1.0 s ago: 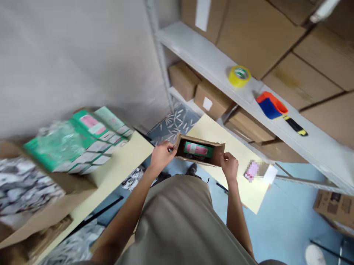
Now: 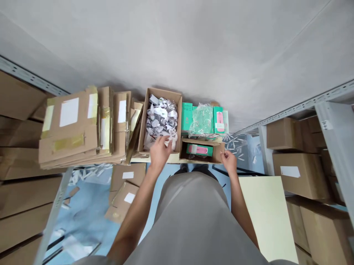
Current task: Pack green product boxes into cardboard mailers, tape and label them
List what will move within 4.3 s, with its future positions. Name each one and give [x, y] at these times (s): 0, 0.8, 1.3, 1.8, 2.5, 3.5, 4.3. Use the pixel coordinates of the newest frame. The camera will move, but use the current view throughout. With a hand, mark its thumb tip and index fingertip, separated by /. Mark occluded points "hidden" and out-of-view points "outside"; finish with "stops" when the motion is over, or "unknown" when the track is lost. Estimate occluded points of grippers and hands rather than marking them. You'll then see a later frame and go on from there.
brown cardboard mailer box: [201, 152] [203, 149] [202, 149] [203, 150] [203, 149] [203, 148] [243, 183]
green product box with pink picture: [200, 150] [201, 149] [202, 150] [201, 150] [205, 150] [200, 148] [236, 177]
crumpled white paper wad: [171, 140] [187, 132] [195, 153] [195, 153] hidden hidden hidden
crumpled white paper wad: hidden hidden hidden hidden [203, 151] [212, 150] [245, 186]
left hand: [172, 141]/[171, 137] [185, 138]/[184, 127] [174, 133]/[174, 129] unknown
right hand: [220, 150]/[224, 157] [220, 153]/[220, 158] [221, 153]/[220, 158] [221, 152]/[221, 157] [221, 152]/[221, 157] [220, 152]/[221, 157] [257, 195]/[255, 205]

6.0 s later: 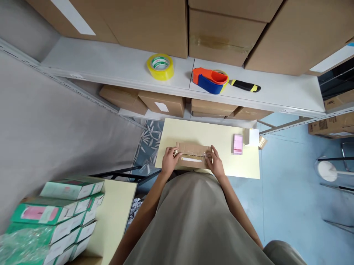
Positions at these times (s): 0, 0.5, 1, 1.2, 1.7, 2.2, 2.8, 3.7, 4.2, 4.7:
orange and blue tape dispenser: [211, 80] [211, 80] [211, 80] [207, 79] [202, 118] [192, 152] [194, 164] [205, 152] [201, 149] [201, 150]
left hand: [180, 153]/[179, 151] [180, 148]/[179, 145] [184, 116]/[185, 113] [200, 88]/[197, 80] [193, 138]/[192, 136] [187, 167]/[189, 165] [184, 156]/[183, 156] [168, 148]/[169, 151] [172, 148]/[173, 150] [175, 145]/[174, 139]
right hand: [206, 157]/[205, 155] [207, 147]/[205, 147] [208, 111]/[209, 101] [207, 87]/[211, 77] [199, 125]/[198, 122] [189, 158]/[186, 156] [195, 173]/[194, 164] [203, 156]/[207, 156] [196, 152]/[203, 152] [193, 153]/[204, 153]

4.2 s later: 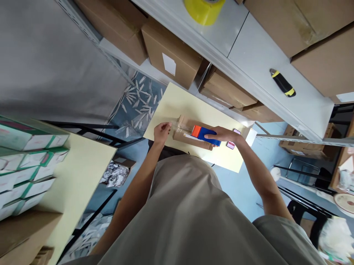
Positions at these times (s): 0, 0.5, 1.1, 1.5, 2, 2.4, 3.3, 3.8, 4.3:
brown cardboard mailer box: [194, 133] [192, 132] [197, 134] [198, 133] [198, 134] [197, 133] [202, 135] [197, 132] [195, 133]
orange and blue tape dispenser: [206, 135] [205, 136] [223, 142] [231, 144] [223, 141] [219, 139] [247, 51] [250, 51] [250, 51]
left hand: [171, 123]/[171, 125] [178, 122]/[176, 113] [187, 127]/[189, 118] [188, 127]/[187, 117] [189, 127]/[187, 117] [188, 127]/[180, 112] [204, 103]/[208, 96] [185, 132]/[177, 124] [177, 128]/[178, 125]
right hand: [204, 138]/[208, 140] [199, 138]/[208, 141] [220, 144]/[225, 148] [227, 147]/[234, 151] unknown

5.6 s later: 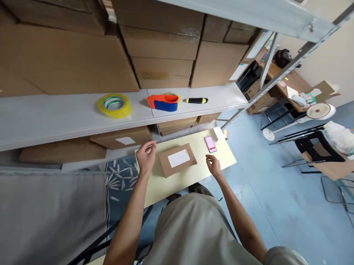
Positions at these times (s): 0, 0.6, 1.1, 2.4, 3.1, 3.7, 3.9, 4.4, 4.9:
left hand: [155, 144]/[156, 142] [218, 136]/[219, 135] [231, 132]/[230, 131] [223, 132]/[222, 133] [223, 132]/[221, 136] [222, 135]/[219, 137] [222, 135]/[218, 136] [221, 131]/[217, 133] [217, 128]/[213, 129]
right hand: [206, 158]/[205, 156] [223, 138]/[221, 136] [230, 135]/[227, 133] [221, 135]/[220, 135] [224, 134]/[222, 135] [220, 137]/[218, 138] [221, 137]/[218, 138] [221, 129]/[220, 131] [222, 135]/[220, 137]

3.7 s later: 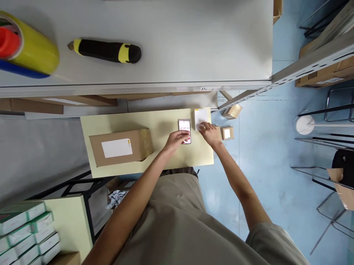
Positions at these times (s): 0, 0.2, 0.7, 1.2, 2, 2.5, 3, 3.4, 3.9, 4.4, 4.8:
white shipping label: [202, 118] [202, 118] [202, 119] [201, 119] [201, 122] [204, 133] [205, 138] [201, 125] [199, 119] stops
left hand: [191, 136]/[190, 134] [191, 136]/[190, 133] [193, 129]/[190, 126] [198, 117]/[194, 115] [199, 129]/[200, 124] [194, 139]/[199, 126] [191, 138]/[199, 126] [196, 134]/[198, 133] [197, 123]/[196, 126] [197, 118]/[195, 124] [199, 129]/[196, 127]
right hand: [201, 130]/[200, 129] [202, 130]/[199, 129] [205, 119]/[202, 122] [202, 129]/[199, 131] [205, 126]/[202, 125] [209, 143]/[205, 145] [209, 150]/[207, 152] [208, 129]/[203, 125] [201, 132]/[197, 127] [199, 129]/[198, 126] [204, 125]/[203, 126]

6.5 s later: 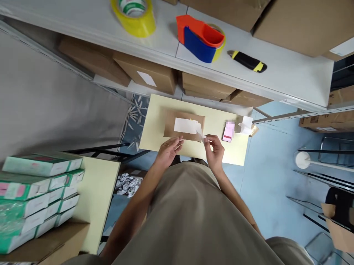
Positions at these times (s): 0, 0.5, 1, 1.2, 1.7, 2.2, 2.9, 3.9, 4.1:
white shipping label: [200, 133] [168, 138] [163, 142] [163, 143] [176, 133] [185, 127] stops
left hand: [179, 139]/[181, 139] [160, 136]/[162, 137] [159, 142]/[160, 139] [159, 141]/[157, 131] [167, 132]/[164, 133] [174, 124]/[174, 126] [174, 124]/[175, 125] [185, 128]/[182, 119] [187, 135]/[185, 122]
right hand: [206, 139]/[203, 140] [165, 155]/[165, 155] [173, 139]/[171, 140] [168, 150]/[165, 152] [188, 136]/[189, 140] [196, 127]/[195, 132] [195, 128]/[195, 130] [190, 129]/[190, 122] [185, 131]/[189, 120]

